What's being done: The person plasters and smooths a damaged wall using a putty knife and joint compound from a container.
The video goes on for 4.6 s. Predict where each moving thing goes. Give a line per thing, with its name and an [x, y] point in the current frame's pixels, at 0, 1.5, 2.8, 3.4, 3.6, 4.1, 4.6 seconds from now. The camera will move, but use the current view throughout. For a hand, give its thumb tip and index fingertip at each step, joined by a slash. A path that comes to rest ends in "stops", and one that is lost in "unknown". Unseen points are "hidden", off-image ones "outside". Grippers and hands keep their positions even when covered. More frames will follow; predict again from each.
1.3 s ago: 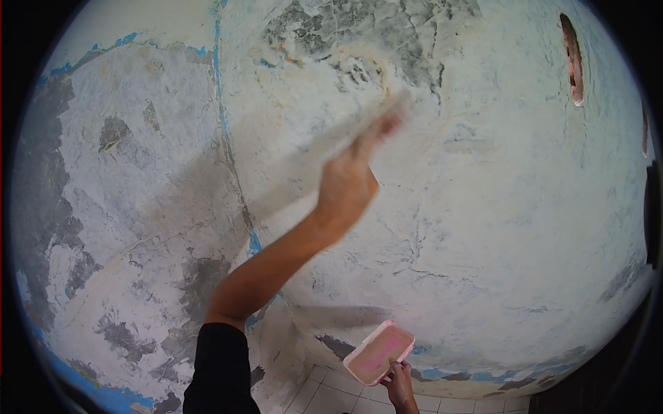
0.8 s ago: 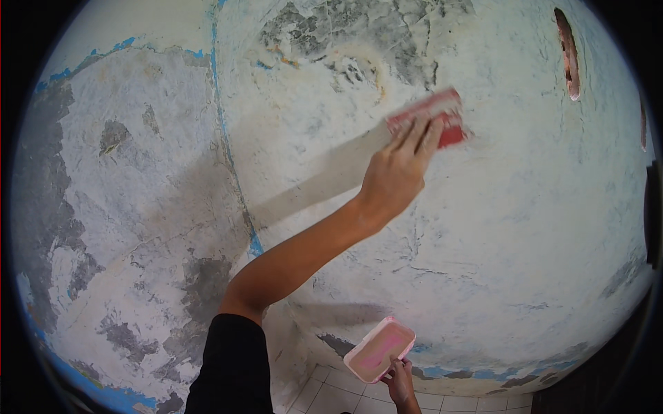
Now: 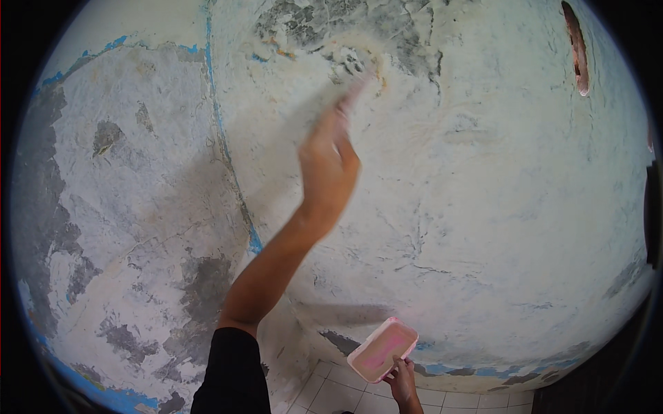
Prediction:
red plastic putty scraper: [350, 100] outside [389, 307] [390, 347] [394, 350] [399, 351] [382, 327]
pink rectangular compound container: [382, 350] [389, 350] [410, 343] [401, 349] [403, 347] [400, 348] [396, 345]
left hand: [344, 123]/[348, 94] [334, 6]/outside [375, 315]/[374, 312] [372, 353]/[378, 348] [377, 353]/[380, 350] [388, 354]/[386, 352] [377, 343]/[381, 332]
right hand: [397, 357]/[399, 356] [400, 359]/[405, 357] [422, 356]/[424, 349] [410, 360]/[411, 353] [413, 358]/[410, 352] [410, 357]/[408, 352] [401, 356]/[403, 349]

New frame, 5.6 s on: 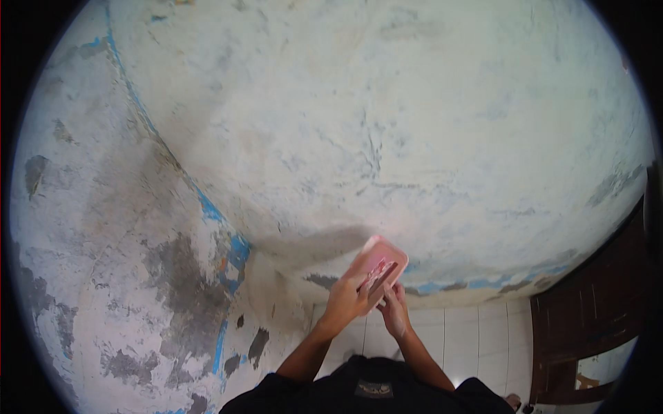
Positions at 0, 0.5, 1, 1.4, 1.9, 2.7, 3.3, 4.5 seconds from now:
red plastic putty scraper: [378, 277] [367, 264] [369, 250] outside [452, 38] outside outside [391, 14]
pink rectangular compound container: [376, 271] [385, 267] [388, 265] [398, 263] [423, 263] [431, 274] [423, 276] [428, 280]
left hand: [368, 282]/[364, 281] [359, 272]/[360, 263] [359, 255]/[363, 248] outside [436, 59]/[463, 25] [387, 5]/outside outside [384, 54]/[406, 1]
right hand: [387, 287]/[387, 278] [398, 279]/[397, 273] [402, 277]/[401, 275] [413, 275]/[412, 273] [436, 276]/[429, 274] [447, 284]/[440, 281] [441, 284]/[437, 280] [446, 288]/[442, 284]

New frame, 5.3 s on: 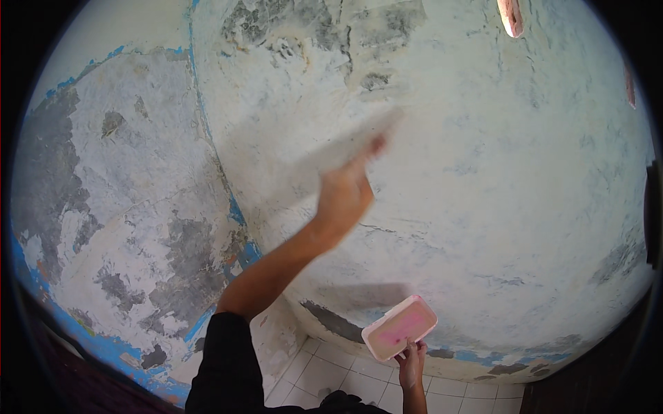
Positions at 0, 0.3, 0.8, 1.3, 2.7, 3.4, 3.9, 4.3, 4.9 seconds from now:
red plastic putty scraper: [374, 146] [350, 64] [412, 20] outside [359, 304] [358, 312] [355, 320] [366, 324] [371, 320]
pink rectangular compound container: [400, 328] [394, 329] [403, 331] [410, 333] [372, 312] [368, 325] [361, 328] stops
left hand: [363, 175]/[374, 138] [349, 100]/[356, 56] [415, 50]/[426, 22] [355, 10]/outside [351, 312]/[356, 302] [349, 316]/[349, 316] [346, 322]/[350, 315] [361, 327]/[363, 310] [367, 324]/[368, 302]
right hand: [412, 340]/[414, 336] [406, 342]/[408, 338] [412, 346]/[415, 342] [419, 347]/[422, 343] [385, 322]/[384, 314] [385, 329]/[374, 326] [378, 330]/[368, 329] [380, 332]/[371, 329] [380, 332]/[373, 331]

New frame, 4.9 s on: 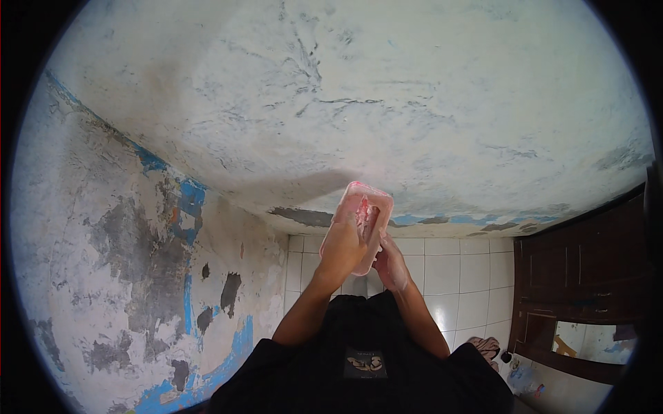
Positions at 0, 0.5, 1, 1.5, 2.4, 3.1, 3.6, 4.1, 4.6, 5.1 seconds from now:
red plastic putty scraper: [367, 220] [371, 215] [363, 204] [372, 197] [416, 138] [405, 110] [395, 136] [405, 177] [462, 152] [390, 161]
pink rectangular compound container: [358, 228] [374, 217] [391, 207] [406, 203] [450, 216] [462, 231] [475, 229] stops
left hand: [364, 227]/[355, 197] [363, 226]/[360, 212] [356, 214]/[358, 209] [365, 210]/[361, 195] [417, 158]/[424, 135] [421, 142]/[405, 112] [415, 164]/[403, 139] [415, 203]/[407, 183] [456, 181]/[454, 154] [399, 182]/[392, 162]
right hand: [384, 232]/[371, 229] [395, 224]/[386, 219] [415, 213]/[407, 210] [433, 209]/[421, 206] [472, 226]/[460, 222] [482, 239]/[471, 236] [494, 240]/[481, 234] [494, 237]/[481, 231] [493, 240]/[479, 234] [493, 236]/[479, 228]

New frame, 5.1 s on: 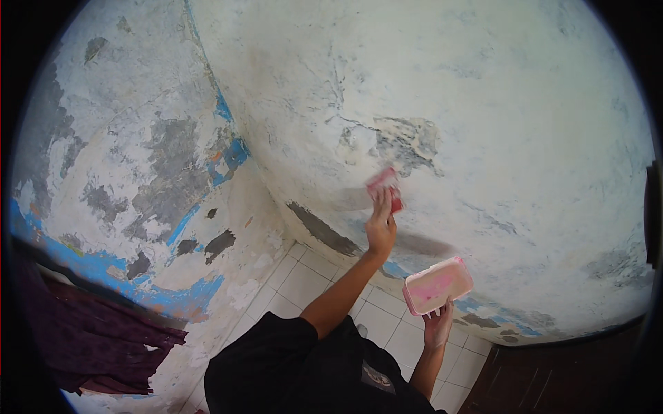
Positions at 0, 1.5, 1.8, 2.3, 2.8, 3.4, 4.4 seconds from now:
red plastic putty scraper: [384, 190] [339, 173] [411, 182] [398, 177] [419, 166] [400, 220] [383, 256]
pink rectangular compound container: [437, 286] [434, 286] [435, 287] [438, 287] [434, 286] [442, 293] [397, 267]
left hand: [386, 211]/[385, 191] [352, 192]/[345, 177] [407, 206]/[407, 181] [393, 201]/[393, 178] [419, 194]/[422, 166] [396, 239]/[403, 220] [373, 261]/[369, 259]
right hand: [452, 300]/[445, 291] [449, 299]/[441, 291] [449, 302]/[442, 295] [450, 302]/[443, 296] [446, 302]/[439, 297] [453, 308]/[447, 302] [412, 280]/[409, 273]

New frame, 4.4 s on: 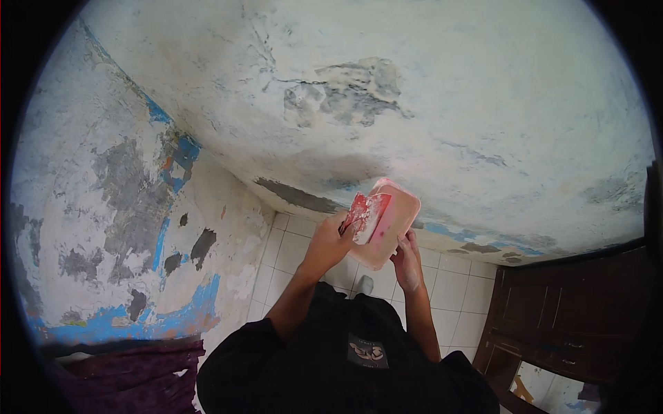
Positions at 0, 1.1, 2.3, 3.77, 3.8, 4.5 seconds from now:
red plastic putty scraper: [366, 218] [297, 190] [205, 89] [308, 91] [310, 96] [310, 84]
pink rectangular compound container: [384, 224] [331, 190] [349, 198] [352, 206] stops
left hand: [356, 226]/[352, 224] [290, 200]/[296, 191] [219, 112]/[205, 88] [298, 114]/[302, 84] [300, 124]/[306, 94] [304, 119]/[306, 73]
right hand: [403, 234]/[398, 226] [348, 202]/[346, 195] [367, 210]/[365, 206] [368, 216]/[367, 211] stops

